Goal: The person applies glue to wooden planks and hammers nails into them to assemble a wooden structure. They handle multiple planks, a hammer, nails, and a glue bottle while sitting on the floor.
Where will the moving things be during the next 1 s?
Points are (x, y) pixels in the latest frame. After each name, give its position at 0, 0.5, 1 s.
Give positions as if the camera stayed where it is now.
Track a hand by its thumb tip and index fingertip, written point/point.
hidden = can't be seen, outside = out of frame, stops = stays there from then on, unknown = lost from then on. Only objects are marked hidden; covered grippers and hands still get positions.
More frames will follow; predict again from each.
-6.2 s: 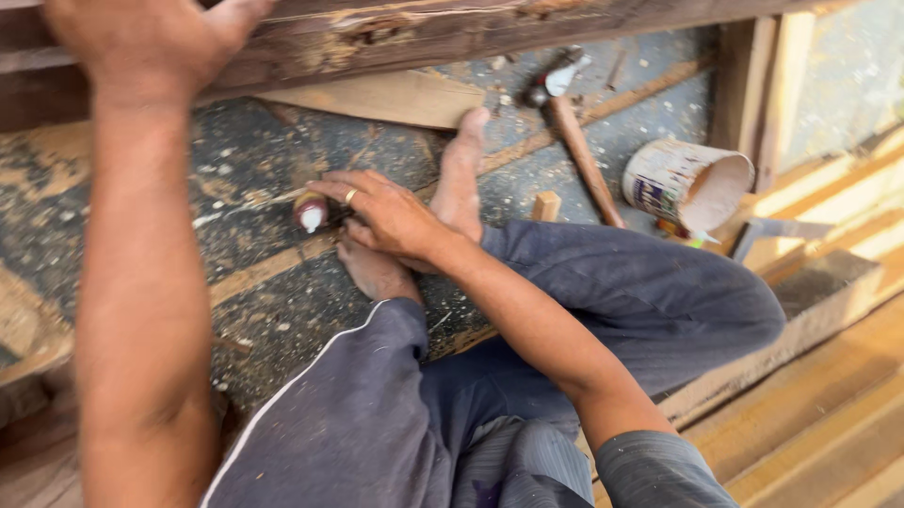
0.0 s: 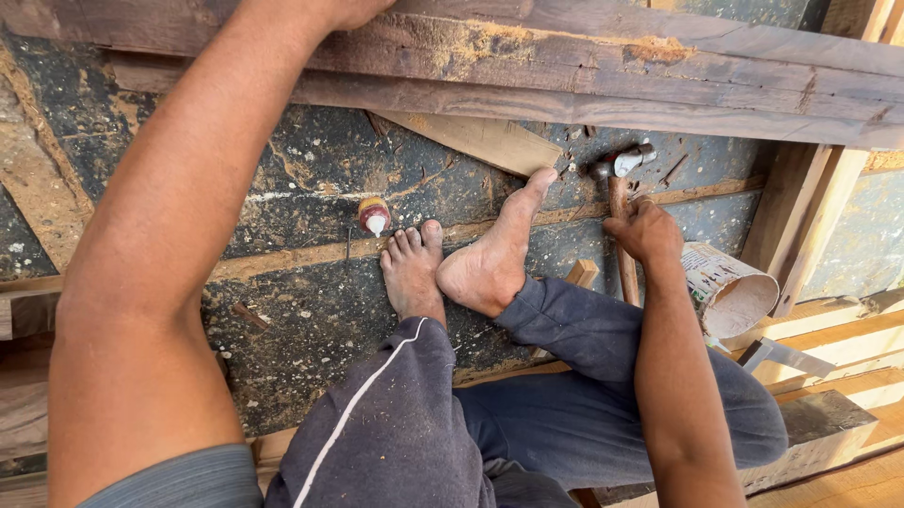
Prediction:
ball-peen hammer with wooden handle: (621, 233) (667, 225) (644, 257)
right hand: (610, 221)/(637, 212) (633, 206)/(654, 197) (649, 238)/(623, 231)

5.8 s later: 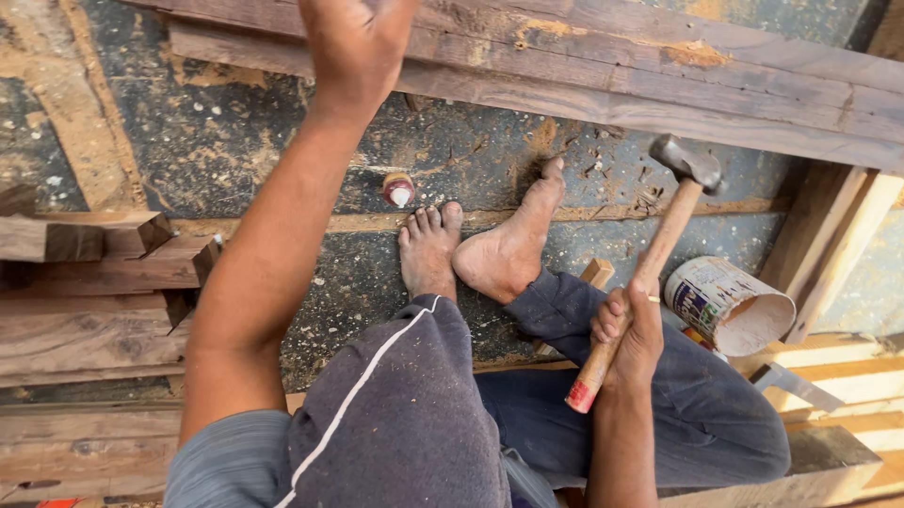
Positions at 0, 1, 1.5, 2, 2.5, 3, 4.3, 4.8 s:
ball-peen hammer with wooden handle: (650, 265) (661, 221) (647, 218) (647, 218) (647, 218) (647, 218) (647, 218) (635, 192)
long dark wooden plank assembly: (579, 71) (579, 71) (579, 71) (596, 72) (602, 83) (611, 56) outside (560, 15)
left hand: outside/(394, 16) outside unknown
right hand: (640, 285)/(637, 267) (638, 217)/(662, 204) (653, 205)/(681, 196) (742, 126)/(691, 118) (778, 123)/(731, 125) (767, 46)/(743, 67) (670, 196)/(679, 217) (630, 183)/(638, 218)

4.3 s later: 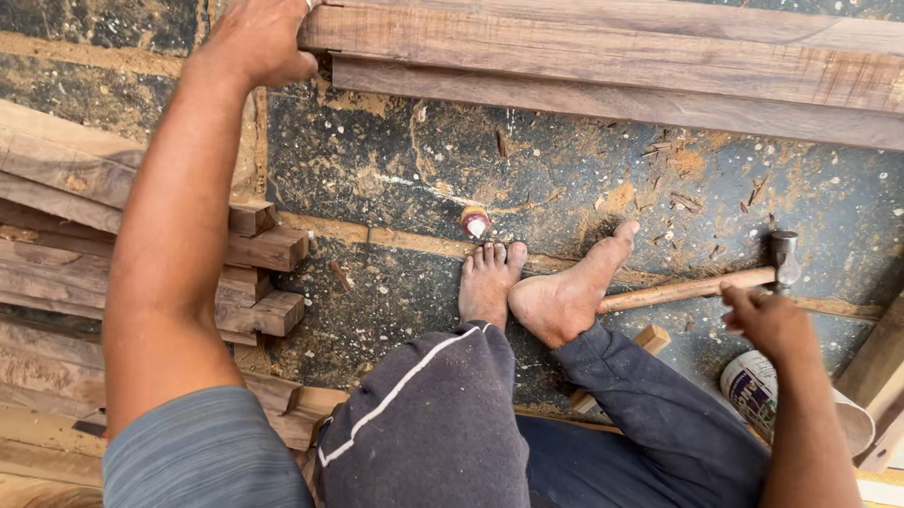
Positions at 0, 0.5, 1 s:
ball-peen hammer with wooden handle: (695, 288) (690, 271) (698, 257)
long dark wooden plank assembly: (664, 68) (643, 95) (647, 100)
left hand: (311, 69)/(311, 3) (324, 128)/(320, 79) (365, 159)/(348, 152)
right hand: (726, 282)/(731, 305) (686, 261)/(688, 298) (700, 246)/(695, 262)

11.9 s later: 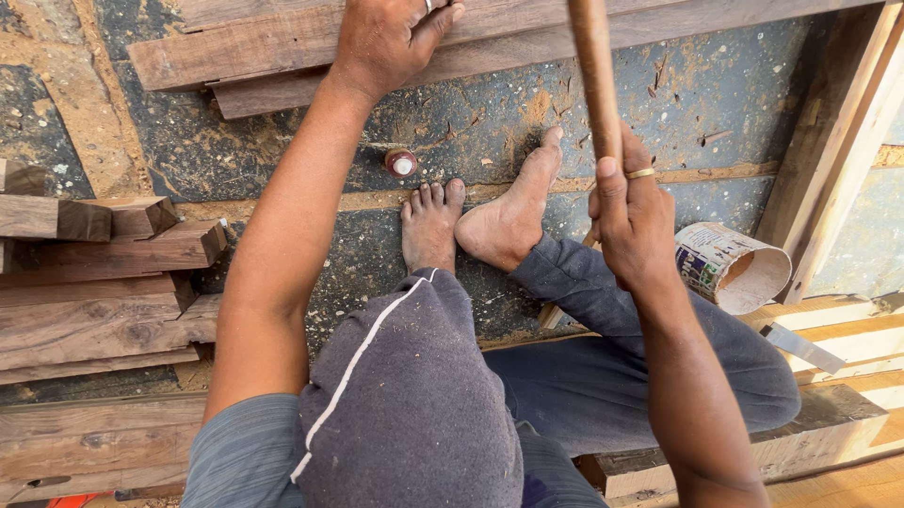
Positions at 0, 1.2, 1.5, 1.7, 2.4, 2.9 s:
ball-peen hammer with wooden handle: (605, 120) (641, 112) (637, 112) (638, 110) (712, 94) (817, 86)
right hand: (608, 162)/(618, 123) (629, 169)/(630, 143) (626, 168)/(626, 143) (627, 167)/(626, 142) (665, 194)/(677, 140) (692, 206)/(691, 154)

